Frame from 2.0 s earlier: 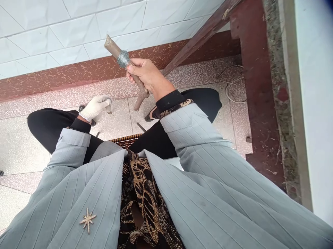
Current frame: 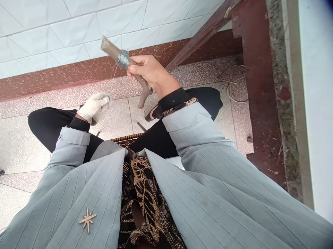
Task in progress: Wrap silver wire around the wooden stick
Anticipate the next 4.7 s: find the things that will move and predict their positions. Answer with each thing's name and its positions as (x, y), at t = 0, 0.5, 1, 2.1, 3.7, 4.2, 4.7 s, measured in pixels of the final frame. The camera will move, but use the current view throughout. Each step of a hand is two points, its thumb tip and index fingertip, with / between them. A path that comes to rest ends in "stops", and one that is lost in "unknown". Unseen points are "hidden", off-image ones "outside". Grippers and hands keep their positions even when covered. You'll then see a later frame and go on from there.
bent wooden stick with wire coil: (130, 66) (131, 105) (124, 88) (120, 86) hidden hidden hidden
straight reddish-brown wooden stick: (106, 104) (109, 112) (105, 114) (114, 113) (117, 113) (118, 95) (120, 91)
silver wire: (114, 77) (119, 106) (114, 90) (112, 93) hidden hidden hidden
left hand: (112, 98)/(110, 104) (111, 102)/(109, 107) (108, 100)/(110, 99) (120, 109)/(120, 107) (98, 96)/(101, 97) (94, 89)/(106, 102) (100, 86)/(102, 83)
right hand: (124, 71)/(125, 69) (132, 109)/(131, 107) (126, 93)/(122, 96) (113, 89)/(114, 90) (114, 110)/(118, 113) (117, 98)/(117, 100) (117, 93)/(120, 96)

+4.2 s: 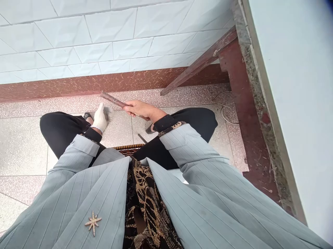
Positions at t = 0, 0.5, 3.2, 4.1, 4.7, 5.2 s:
straight reddish-brown wooden stick: (125, 107) (127, 103) (135, 119) (135, 116) stops
left hand: (104, 99)/(113, 111) (111, 97)/(112, 95) (118, 118)/(119, 121) (122, 120)/(121, 122) (117, 108)/(118, 110) (117, 110)/(118, 112)
right hand: (123, 109)/(124, 111) (125, 105)/(127, 108) (134, 124)/(124, 123) unknown

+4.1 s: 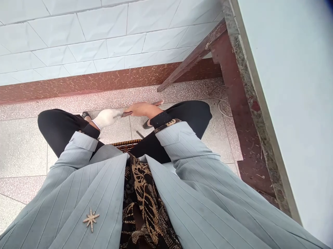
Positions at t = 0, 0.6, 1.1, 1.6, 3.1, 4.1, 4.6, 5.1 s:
straight reddish-brown wooden stick: (131, 112) (131, 109) (133, 110) (129, 102) (137, 91) (139, 88) (133, 91) (128, 93)
silver wire: hidden (118, 111) (118, 112) (122, 103) (133, 89) (135, 81) (129, 84) (125, 90)
left hand: (119, 117)/(118, 119) (113, 105)/(114, 107) (113, 106)/(115, 109) (119, 109)/(118, 112) (117, 106)/(118, 108) (118, 106)/(118, 109) (119, 104)/(117, 110) (114, 101)/(114, 106)

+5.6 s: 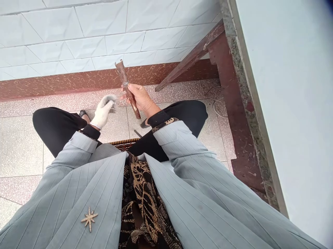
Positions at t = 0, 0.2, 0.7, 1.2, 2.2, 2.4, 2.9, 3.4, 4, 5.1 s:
straight reddish-brown wooden stick: (128, 90) (128, 90) (130, 88) (142, 82) (146, 81) (147, 80) (150, 75) (151, 74) (172, 68) (184, 62)
silver wire: (125, 84) (125, 84) (127, 80) (132, 80) (130, 81) (131, 80) (133, 82) (133, 81) (144, 78) (148, 73)
left hand: (114, 101)/(116, 99) (120, 109)/(120, 106) (118, 108)/(119, 106) (113, 107)/(110, 106) (95, 93)/(93, 82) (101, 98)/(98, 85) (104, 100)/(101, 95) (105, 105)/(103, 91) (103, 99)/(106, 99) (104, 107)/(105, 107)
right hand: (125, 80)/(121, 88) (125, 78)/(120, 87) (130, 73)/(122, 81) (139, 65)/(130, 73) (145, 62)/(135, 70) (145, 62)/(135, 71) (153, 58)/(141, 67) (155, 57)/(147, 67) (179, 56)/(172, 57) (192, 46)/(184, 55)

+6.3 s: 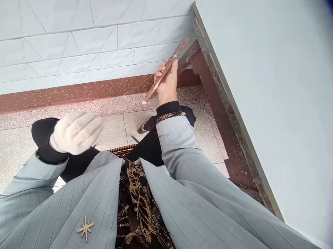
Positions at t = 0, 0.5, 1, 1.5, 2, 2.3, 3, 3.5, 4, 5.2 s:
straight reddish-brown wooden stick: (165, 71) (127, 80) (125, 91) (131, 108) (129, 94) (139, 99) (132, 91) (128, 114) (130, 96) (133, 92)
silver wire: (140, 85) (123, 75) (116, 84) (117, 110) (120, 92) (123, 97) (123, 89) (115, 118) (121, 92) (127, 88)
left hand: (97, 132)/(105, 132) (102, 93)/(103, 82) (111, 102)/(113, 105) (111, 107)/(110, 111) (112, 106)/(112, 109) (116, 113)/(117, 117) (116, 111)/(116, 115) (109, 106)/(109, 109) (118, 111)/(117, 116) (109, 100)/(113, 107)
right hand: (175, 55)/(166, 62) (122, 67)/(120, 76) (115, 78)/(115, 87) (120, 112)/(124, 114) (122, 96)/(125, 99) (126, 98)/(127, 101) (125, 90)/(127, 94) (119, 121)/(122, 122) (123, 95)/(125, 99) (124, 89)/(126, 94)

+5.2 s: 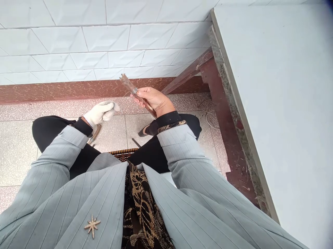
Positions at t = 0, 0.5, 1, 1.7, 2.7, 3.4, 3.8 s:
straight reddish-brown wooden stick: (139, 96) (142, 108) (130, 118) (139, 110) (141, 106) (136, 100) (141, 108)
silver wire: (134, 91) (127, 105) (120, 118) (124, 109) (126, 104) (127, 96) (126, 105)
left hand: (115, 103)/(118, 110) (118, 115)/(119, 116) (116, 110)/(117, 111) (119, 116)/(120, 119) (121, 116)/(121, 118) (121, 112)/(120, 116) (121, 117)/(120, 120)
right hand: (131, 92)/(132, 97) (129, 106)/(132, 109) (125, 121)/(130, 123) (127, 111)/(129, 113) (129, 106)/(129, 108) (128, 101)/(129, 104) (129, 107)/(130, 108)

